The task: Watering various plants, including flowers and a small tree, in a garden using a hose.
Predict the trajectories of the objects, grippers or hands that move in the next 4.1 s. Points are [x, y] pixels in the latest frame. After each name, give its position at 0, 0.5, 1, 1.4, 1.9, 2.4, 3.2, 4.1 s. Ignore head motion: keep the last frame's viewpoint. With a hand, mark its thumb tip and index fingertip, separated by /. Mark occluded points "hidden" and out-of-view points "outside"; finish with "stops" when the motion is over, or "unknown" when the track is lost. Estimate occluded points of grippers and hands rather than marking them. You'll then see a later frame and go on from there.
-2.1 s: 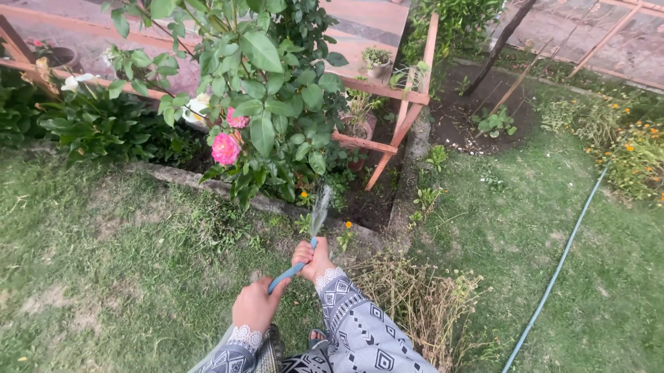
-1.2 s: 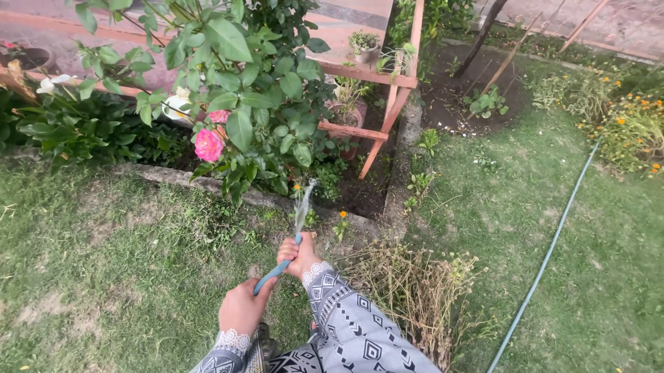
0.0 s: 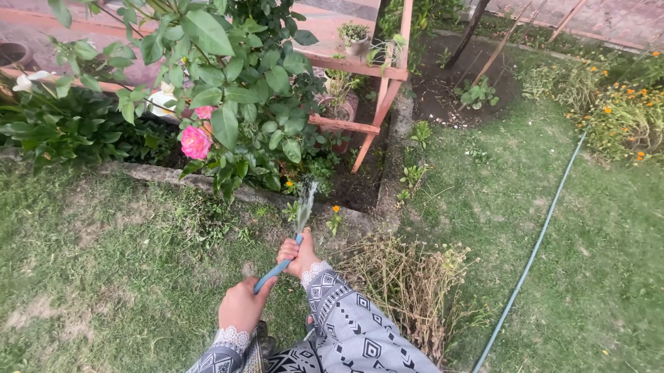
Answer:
light blue garden hose: [277, 269] [279, 272] [263, 279] [242, 298] [169, 328] outside outside outside
left hand: [274, 279]/[261, 294] [277, 282]/[263, 298] [264, 287]/[250, 305] [244, 309]/[236, 325] [167, 345]/[162, 369] outside outside outside
right hand: [303, 229]/[299, 245] [300, 233]/[301, 246] [272, 234]/[279, 246] [238, 248]/[248, 260] [169, 266]/[178, 276] [12, 340]/[17, 359] outside outside

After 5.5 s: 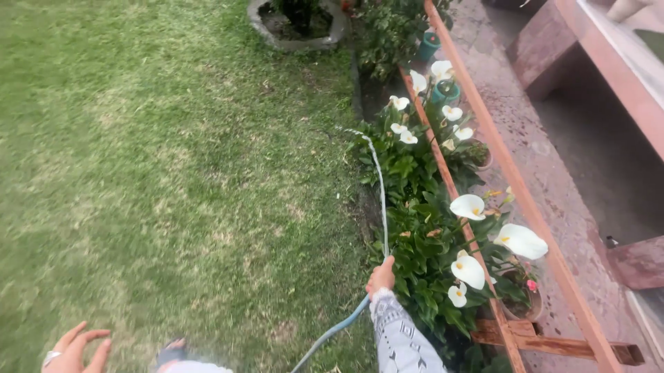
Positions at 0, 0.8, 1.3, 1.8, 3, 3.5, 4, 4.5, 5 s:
light blue garden hose: [355, 314] [301, 359] outside outside outside outside outside outside outside
left hand: [109, 341]/[103, 332] [174, 183]/[174, 181] [238, 182]/[240, 181] [230, 160]/[233, 159] [215, 119]/[220, 119] [177, 143]/[179, 141] [155, 130]/[161, 129] [144, 127]/[152, 124] [157, 130]/[161, 126]
right hand: [393, 253]/[380, 273] [381, 343]/[364, 359] outside outside outside outside outside outside outside

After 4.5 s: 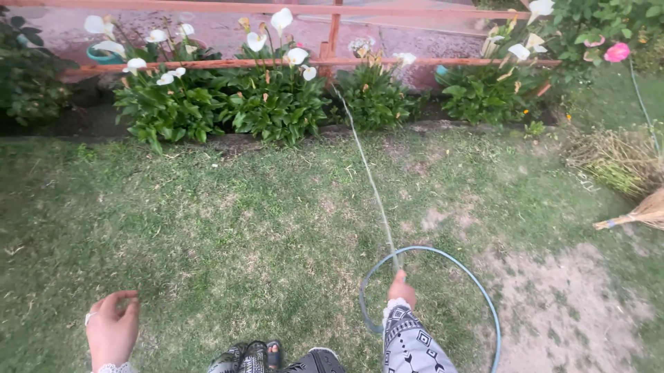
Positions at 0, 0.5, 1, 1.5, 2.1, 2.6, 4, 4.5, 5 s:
light blue garden hose: [417, 248] [435, 250] [437, 250] [437, 250] [437, 252] [431, 252] [270, 210] [389, 258] [416, 257]
left hand: [135, 302]/[131, 295] [113, 325]/[107, 322] [132, 313]/[125, 308] [125, 323]/[121, 319] [129, 328]/[120, 323] [128, 331]/[118, 327] [98, 367]/[93, 362] [125, 333]/[120, 326] [159, 301]/[156, 293]
right hand: [404, 269]/[401, 291] [444, 273]/[436, 297] [461, 273]/[449, 298] [464, 258]/[454, 281] [459, 256]/[452, 277] [418, 245]/[418, 266] [260, 203]/[272, 221] [360, 221]/[367, 239] [377, 242]/[379, 259]

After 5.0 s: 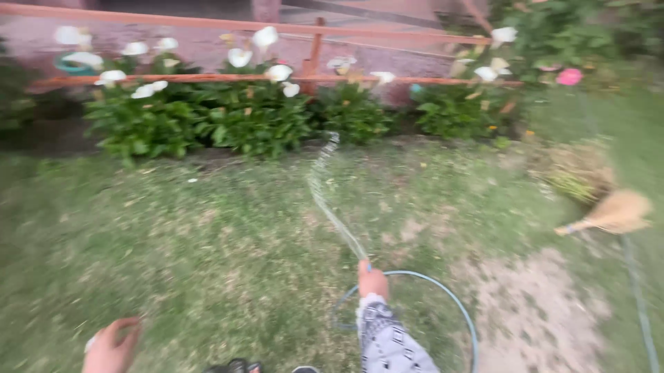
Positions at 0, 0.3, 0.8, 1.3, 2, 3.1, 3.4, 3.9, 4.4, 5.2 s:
light blue garden hose: [403, 273] [414, 278] [416, 277] [414, 281] [379, 274] [372, 275] [375, 273] [382, 272] [393, 272] [399, 269]
left hand: [138, 327]/[134, 319] [150, 310]/[146, 304] [142, 322]/[135, 316] [141, 332]/[135, 321] [133, 343]/[128, 335] [146, 333]/[139, 327] [150, 331]/[144, 323] [135, 332]/[131, 326] [147, 319]/[143, 311] [149, 328]/[144, 320]
right hand: [365, 259]/[367, 276] [389, 268]/[371, 284] [391, 258]/[385, 277] [390, 255]/[383, 272] [329, 229]/[331, 247] [324, 249]/[324, 271] [336, 251]/[336, 270] [367, 272]/[369, 293] [389, 278]/[385, 301] [391, 277]/[389, 299]

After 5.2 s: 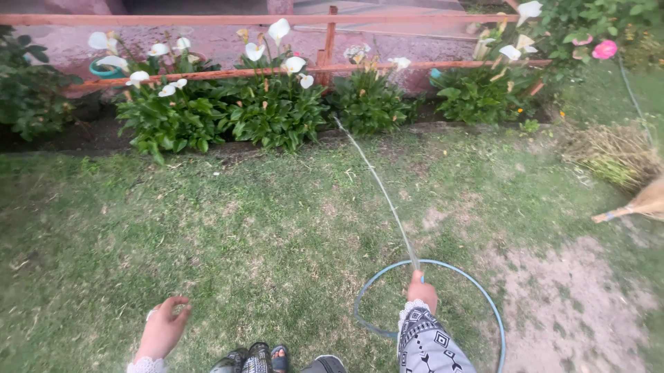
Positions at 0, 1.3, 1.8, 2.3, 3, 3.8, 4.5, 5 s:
light blue garden hose: [430, 261] [450, 272] [454, 276] [449, 269] [446, 261] [452, 264] [318, 240] [195, 237]
left hand: [190, 309]/[186, 301] [202, 307]/[198, 296] [205, 306]/[200, 299] [213, 303]/[208, 293] [241, 248]/[236, 246] [262, 251]/[260, 246] [190, 322]/[185, 315] outside
right hand: [420, 269]/[419, 291] [464, 294]/[451, 314] [469, 288]/[458, 309] [460, 273]/[452, 293] [413, 250]/[409, 270] [416, 253]/[413, 274] [308, 234]/[320, 250] [180, 234]/[205, 243]

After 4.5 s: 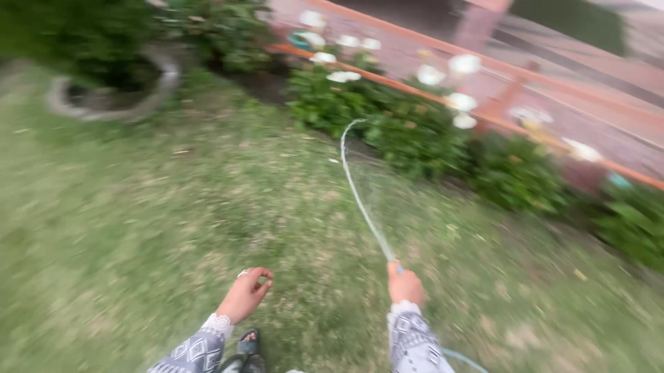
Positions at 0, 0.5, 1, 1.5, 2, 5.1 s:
light blue garden hose: [400, 269] [301, 214] [186, 161] [159, 134] [117, 148] outside
left hand: [269, 283]/[268, 275] [99, 298]/[100, 292] [26, 284]/[31, 278] outside outside unknown
right hand: [395, 260]/[398, 279] [292, 206]/[305, 222] [176, 158]/[195, 172] [147, 128]/[168, 145] [108, 142]/[127, 161] outside

